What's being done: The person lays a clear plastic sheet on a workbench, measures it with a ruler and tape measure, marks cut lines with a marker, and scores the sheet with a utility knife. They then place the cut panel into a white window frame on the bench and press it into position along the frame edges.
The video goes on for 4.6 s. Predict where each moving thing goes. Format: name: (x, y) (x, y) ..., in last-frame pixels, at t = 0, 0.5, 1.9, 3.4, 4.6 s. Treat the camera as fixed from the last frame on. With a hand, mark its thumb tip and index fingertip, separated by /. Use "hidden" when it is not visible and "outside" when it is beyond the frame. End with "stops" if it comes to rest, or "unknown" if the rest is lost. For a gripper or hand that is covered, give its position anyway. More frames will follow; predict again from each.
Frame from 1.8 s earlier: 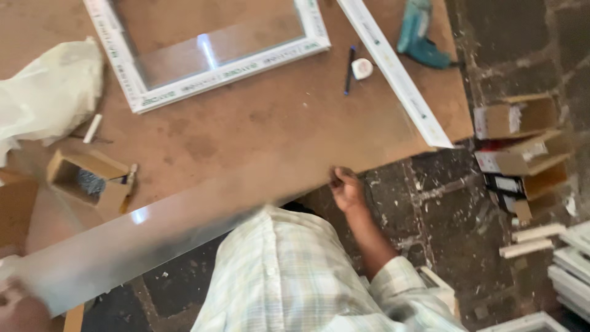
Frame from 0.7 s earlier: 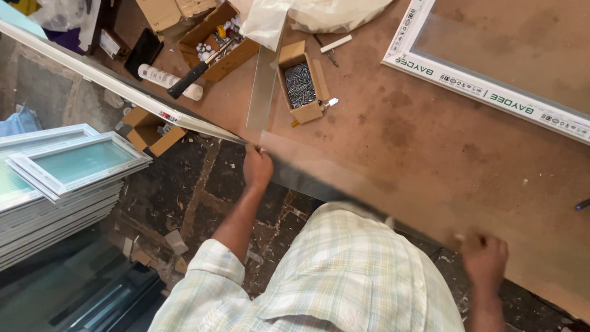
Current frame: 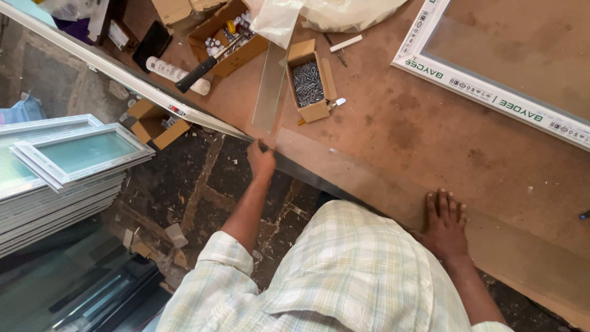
long clear sheet: (452, 226) (442, 236) (450, 228) (452, 219) (452, 219)
short narrow clear strip: (270, 88) (262, 124) (253, 74) (255, 90) (255, 90)
left hand: (271, 144)/(258, 135) (261, 135)/(264, 132) (255, 99)/(224, 113) (326, 120)/(327, 112) (357, 179)/(372, 162)
right hand: (408, 231)/(430, 193) (397, 238)/(419, 206) (409, 232)/(433, 202) (420, 229)/(446, 203) (457, 218)/(506, 222)

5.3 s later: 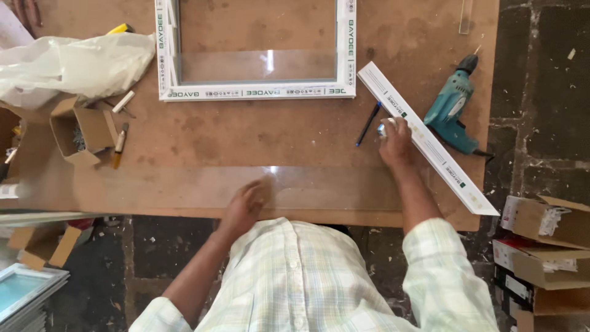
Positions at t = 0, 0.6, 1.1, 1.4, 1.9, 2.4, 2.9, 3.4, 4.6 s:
blue and white tape measure: (383, 130) (300, 204) (314, 221) (262, 200) (240, 201) (244, 200) (227, 203) (227, 203) (213, 203)
black marker with blue end: (368, 125) (368, 125) (368, 125) (368, 125) (368, 125) (368, 125) (342, 130) (311, 155) (316, 208)
black and blue marker cap: (377, 107) (377, 107) (377, 107) (377, 107) (377, 107) (377, 107) (339, 119) (301, 148) (274, 148)
left hand: (257, 205)/(261, 185) (313, 213)/(311, 199) (332, 227)/(330, 208) (276, 204)/(278, 198) (248, 201)/(246, 196) (246, 200)/(245, 194) (222, 202)/(222, 199) (211, 203)/(210, 201) (202, 202)/(202, 198)
right hand: (381, 136)/(381, 121) (367, 205)/(366, 207) (331, 220)/(332, 221) (391, 218)/(390, 215) (411, 200)/(417, 200) (362, 154)/(373, 154) (331, 125)/(334, 127) (302, 149)/(298, 157) (308, 210)/(321, 195)

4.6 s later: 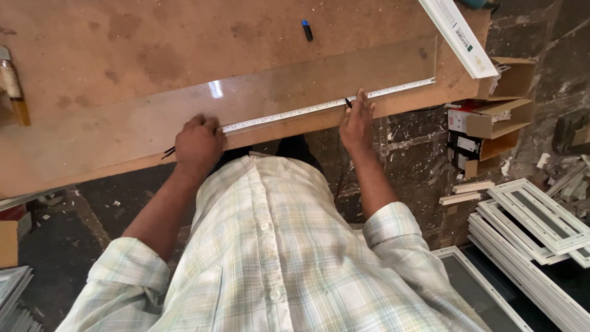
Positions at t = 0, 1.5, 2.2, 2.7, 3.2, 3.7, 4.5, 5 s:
blue and white tape measure: (215, 133) (207, 127) (209, 128) (208, 128) (209, 129) (208, 131) (205, 118) (193, 119)
black marker with blue end: (349, 104) (296, 107) (294, 108) (293, 108) (293, 109) (320, 114) (318, 102) (319, 103)
left hand: (219, 130)/(216, 124) (218, 127)/(218, 123) (219, 126)/(218, 123) (220, 130)/(217, 122) (218, 129)/(218, 124) (220, 131)/(219, 126) (213, 116)/(210, 110) (209, 114)/(207, 111)
right hand: (348, 107)/(363, 84) (279, 111)/(277, 110) (278, 111)/(276, 110) (277, 111)/(274, 110) (278, 111)/(276, 111) (311, 103)/(314, 92) (307, 92)/(320, 74) (301, 92)/(308, 82)

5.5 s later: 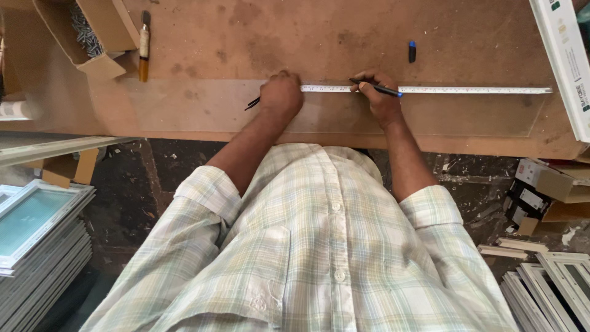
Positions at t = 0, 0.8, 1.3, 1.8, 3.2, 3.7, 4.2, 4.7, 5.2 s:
blue and white tape measure: (295, 89) (296, 88) (296, 88) (312, 82) (296, 41) stops
black marker with blue end: (379, 88) (370, 87) (371, 87) (409, 125) (468, 144) (423, 112) outside stops
black and blue marker cap: (412, 51) (412, 51) (412, 51) (412, 51) (422, 113) (426, 53) (429, 3) stops
white PVC profile bar: (564, 51) (564, 51) (564, 51) (564, 51) (564, 51) (564, 51) (559, 31) (515, 77) (342, 115)
left hand: (294, 88)/(294, 84) (296, 86)/(295, 83) (296, 86)/(296, 83) (317, 85)/(314, 67) (411, 116)/(423, 111) (367, 104)/(362, 75) (296, 140)/(285, 127) (238, 113)/(225, 96) (158, 41)/(144, 32)
right hand: (360, 83)/(356, 76) (355, 86)/(351, 82) (355, 85)/(351, 84) (393, 119)/(387, 114) (450, 136)/(446, 123) (407, 100)/(407, 103) (552, 106)/outside (468, 177)/(491, 172) (336, 198)/(356, 191)

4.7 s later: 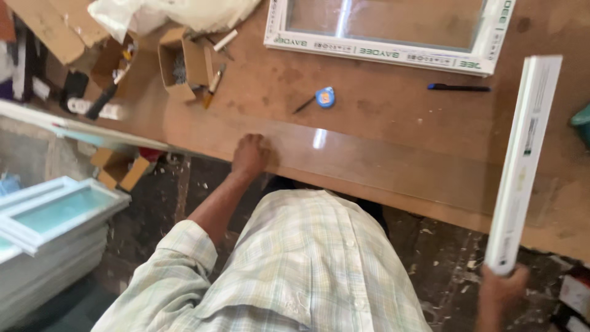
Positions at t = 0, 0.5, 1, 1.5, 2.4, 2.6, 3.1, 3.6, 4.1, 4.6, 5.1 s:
white PVC profile bar: (523, 166) (357, 170) (333, 140) (338, 140) (344, 148) (345, 148) (344, 152) (344, 152) (343, 153) (344, 155) (344, 165)
amber-handled cutter: (213, 87) (223, 81) (301, 180) (323, 222) (326, 235) (326, 236) (326, 237) (327, 239) (329, 238) (329, 239) (354, 220)
left hand: (268, 150)/(261, 136) (226, 87)/(218, 80) (295, 185)/(304, 172) (316, 197)/(324, 184) (328, 172)/(337, 133) (328, 174)/(339, 138) (329, 175)/(341, 141) (331, 176)/(342, 141) (331, 178)/(342, 143) (331, 190)/(344, 141) (333, 190)/(350, 139)
right hand: (483, 266)/(509, 266) (339, 253)/(361, 251) (309, 211)/(332, 194) (323, 209)/(333, 206) (327, 221)/(335, 222) (327, 222)/(333, 224) (327, 224)/(332, 225) (329, 224)/(333, 225) (331, 225)/(336, 225) (333, 225)/(339, 223) (359, 212)/(355, 201)

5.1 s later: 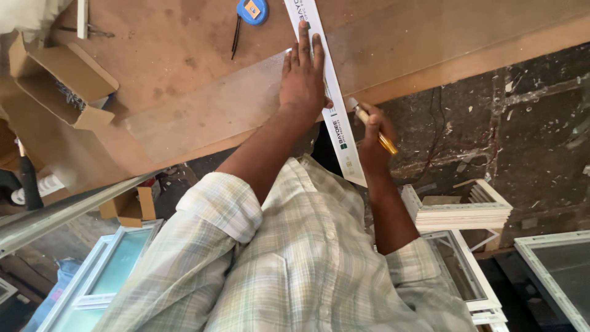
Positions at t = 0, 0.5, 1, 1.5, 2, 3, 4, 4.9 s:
white PVC profile bar: (327, 74) (327, 73) (328, 74) (327, 73) (324, 73) (327, 71) (404, 62) outside
amber-handled cutter: (373, 127) (364, 114) (356, 117) (349, 98) (341, 72) (354, 127) (400, 183) outside
left hand: (331, 106)/(315, 33) (330, 107)/(314, 31) (331, 109)/(315, 32) (327, 107)/(315, 34) (328, 102)/(317, 37) (329, 110)/(315, 36) (289, 124)/(266, 86) (308, 83)/(294, 50)
right hand: (374, 114)/(362, 104) (353, 108)/(356, 99) (347, 111)/(352, 102) (342, 92)/(346, 87) (333, 61)/(336, 54) (346, 118)/(348, 104) (381, 180)/(408, 167) outside

